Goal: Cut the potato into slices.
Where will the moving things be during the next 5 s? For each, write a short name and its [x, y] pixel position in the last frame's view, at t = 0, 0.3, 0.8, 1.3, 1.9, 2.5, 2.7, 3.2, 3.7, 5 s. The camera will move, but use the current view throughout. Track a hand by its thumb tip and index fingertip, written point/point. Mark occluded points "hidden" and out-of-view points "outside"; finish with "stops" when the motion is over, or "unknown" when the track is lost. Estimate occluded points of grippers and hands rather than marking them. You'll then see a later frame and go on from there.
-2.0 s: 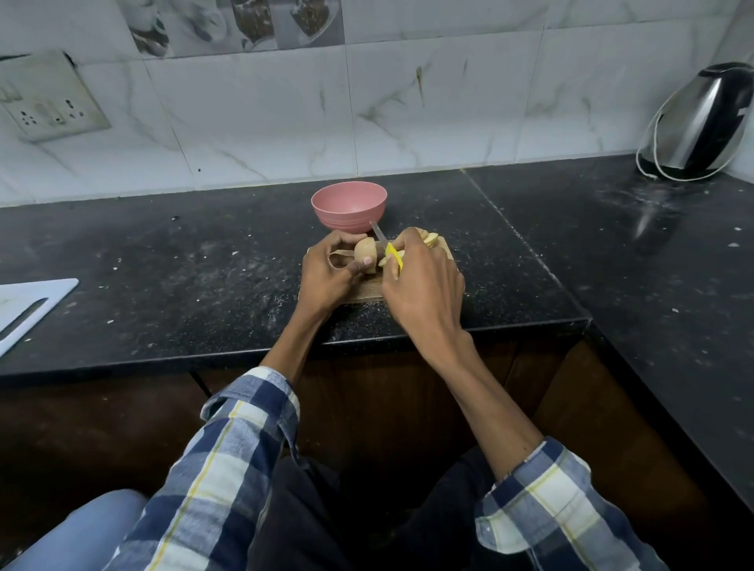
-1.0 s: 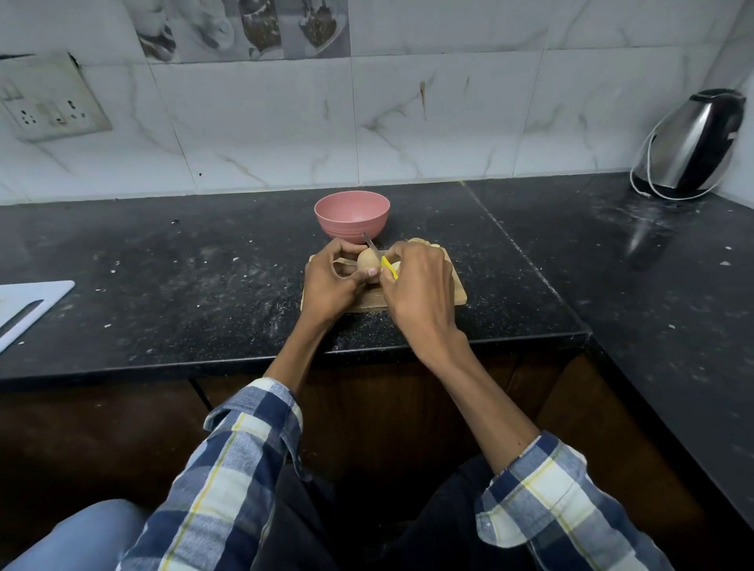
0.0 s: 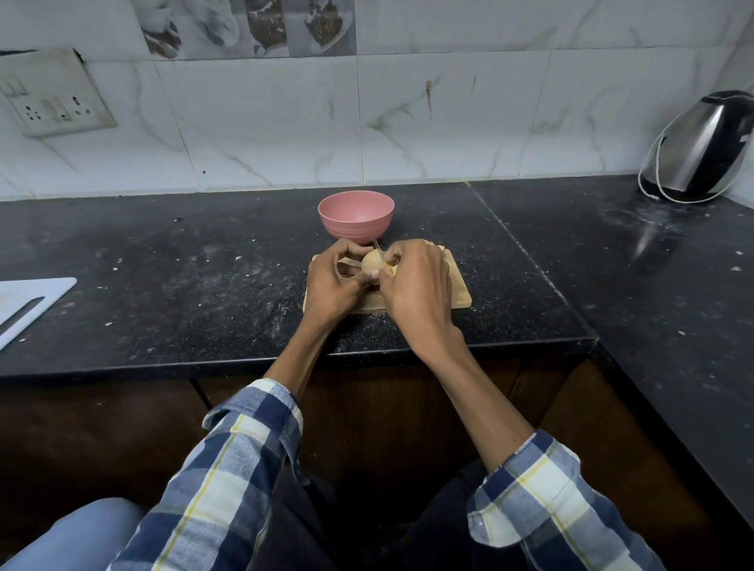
small yellow-handled knife: [388, 265] [389, 269] [389, 275] [389, 277] [386, 279] [386, 297] [385, 295] [392, 306] [402, 302] [381, 266]
right hand: [383, 268]/[386, 260] [385, 269]/[390, 261] [384, 274]/[388, 262] [384, 279]/[384, 274] [380, 284]/[380, 278] [380, 298]/[381, 289] [380, 295]/[383, 282] [388, 310]/[395, 293] [404, 310]/[405, 298] [375, 269]/[377, 265]

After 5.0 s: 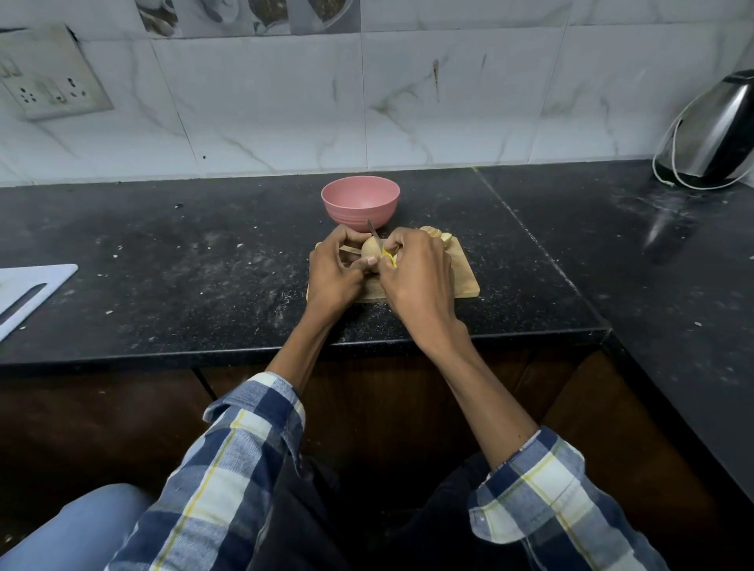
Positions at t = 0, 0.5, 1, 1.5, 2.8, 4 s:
small yellow-handled knife: [386, 254] [383, 255] [385, 261] [384, 268] [383, 290] [412, 260]
right hand: [381, 257]/[383, 253] [379, 256]/[381, 247] [380, 262]/[381, 255] [382, 270]/[382, 260] [380, 290]/[381, 278] [415, 262]/[419, 256]

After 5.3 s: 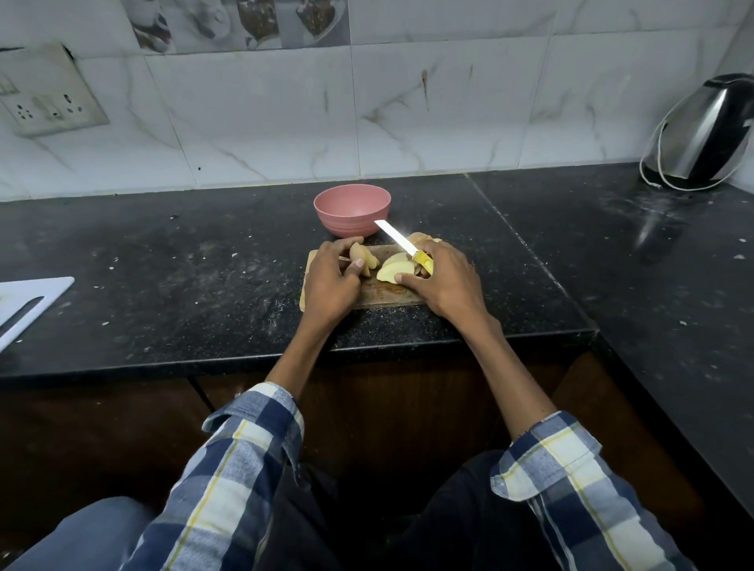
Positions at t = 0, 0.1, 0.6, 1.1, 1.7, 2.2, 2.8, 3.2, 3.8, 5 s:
small yellow-handled knife: [418, 255] [418, 256] [414, 255] [406, 255] [405, 248] [428, 240] [411, 244] [414, 240] [408, 235] [421, 235]
bunch of pale potato slices: [396, 268] [396, 269] [395, 269] [390, 268] [396, 262] [399, 261] [392, 256] [388, 255] [383, 250] [383, 249]
right hand: [396, 276]/[417, 245] [392, 282]/[417, 244] [397, 279]/[410, 252] [394, 280]/[402, 250] [409, 258]/[399, 253] [434, 252]/[423, 240] [402, 262]/[409, 269] [405, 256]/[405, 258] [395, 250]/[398, 247] [405, 230]/[402, 258]

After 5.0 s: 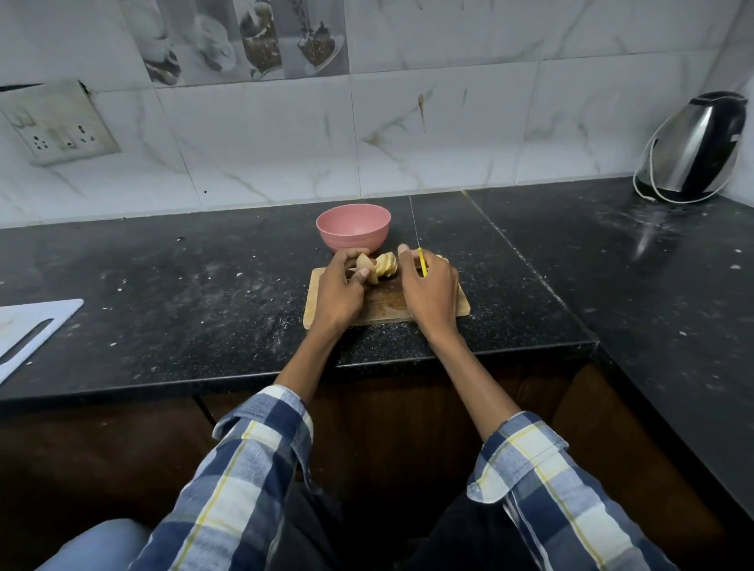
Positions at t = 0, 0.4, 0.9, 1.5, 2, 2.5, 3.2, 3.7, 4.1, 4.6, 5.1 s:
small yellow-handled knife: [421, 252] [404, 269] [405, 303] [400, 311] [397, 310] [392, 315] [383, 311] [378, 313] [374, 311] [370, 322] [368, 321]
potato: [365, 267] [376, 297] [368, 298] stops
left hand: [363, 272]/[366, 256] [368, 293]/[383, 283] [367, 299]/[370, 287] [369, 302]/[366, 286] [370, 301]/[365, 288] [369, 299]/[365, 288] [357, 303]/[362, 289] [359, 303]/[363, 288] [356, 301]/[361, 285] [356, 302]/[358, 288] [347, 302]/[354, 288]
right hand: [405, 247]/[403, 274] [397, 260]/[393, 287] [403, 301]/[410, 295] [396, 308]/[410, 301] [394, 310]/[405, 302] [387, 315]/[397, 307] [378, 311]/[386, 301] [373, 315]/[385, 304] [367, 314]/[381, 297] [367, 320]/[376, 306] [362, 319]/[374, 305]

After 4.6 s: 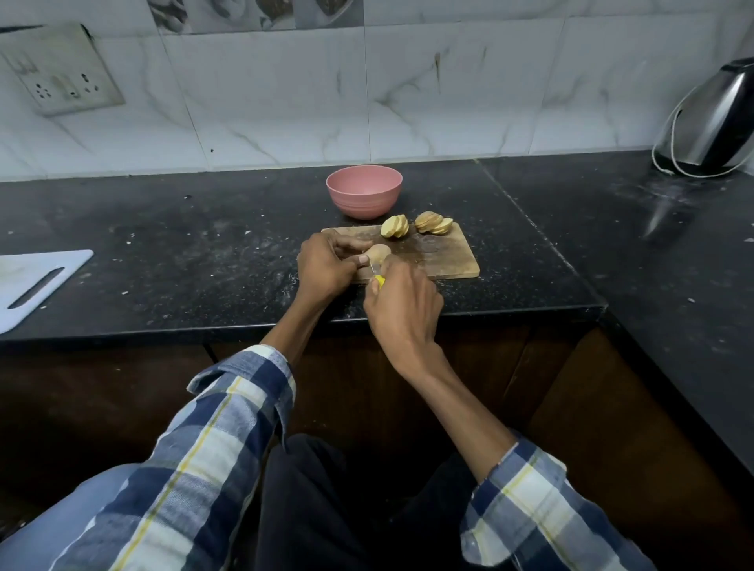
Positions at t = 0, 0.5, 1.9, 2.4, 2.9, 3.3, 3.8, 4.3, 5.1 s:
small yellow-handled knife: [379, 278] [377, 277] [367, 284] [426, 267] [418, 260] [411, 261] [404, 257] [403, 259] [394, 262]
left hand: [365, 261]/[368, 246] [356, 261]/[363, 247] [372, 257]/[364, 248] [374, 252]/[365, 244] [383, 257]/[377, 242] [381, 257]/[374, 243] [381, 258]/[373, 244] [381, 258]/[373, 243] [374, 260]/[371, 242]
right hand: [377, 276]/[386, 263] [372, 275]/[384, 262] [362, 279]/[372, 265] [424, 269]/[429, 265] [413, 260]/[421, 259] [408, 258]/[415, 255] [399, 257]/[407, 250] [399, 259]/[407, 251] [383, 258]/[397, 252]

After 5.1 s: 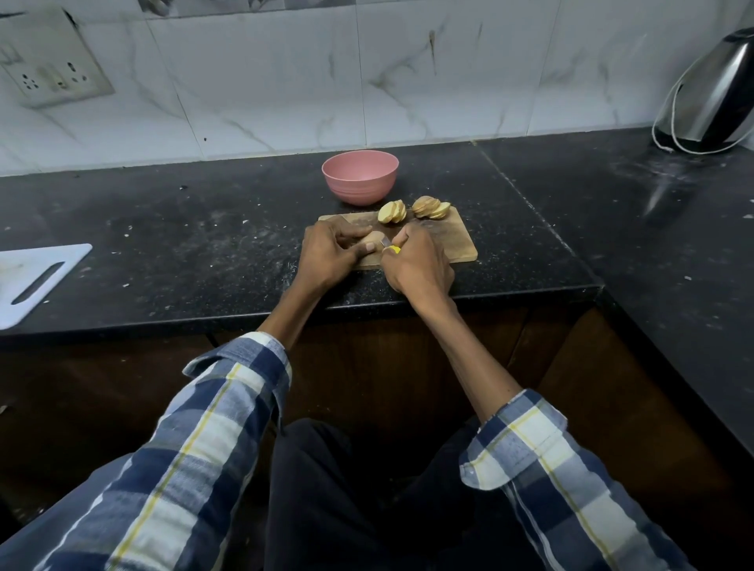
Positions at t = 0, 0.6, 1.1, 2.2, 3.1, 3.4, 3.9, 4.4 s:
small yellow-handled knife: [392, 248] [384, 250] [379, 256] [373, 251] [375, 252] [372, 250] [374, 249] [425, 254]
left hand: [372, 246]/[368, 229] [365, 246]/[366, 228] [360, 245]/[364, 229] [349, 247]/[362, 229] [348, 249]/[364, 231] [356, 250]/[368, 235] [350, 248]/[366, 230] [354, 240]/[368, 226]
right hand: [380, 244]/[394, 238] [373, 246]/[387, 240] [373, 259]/[386, 242] [362, 249]/[372, 240] [366, 249]/[377, 240] [365, 247]/[372, 240] [376, 250]/[377, 249] [436, 254]/[424, 253]

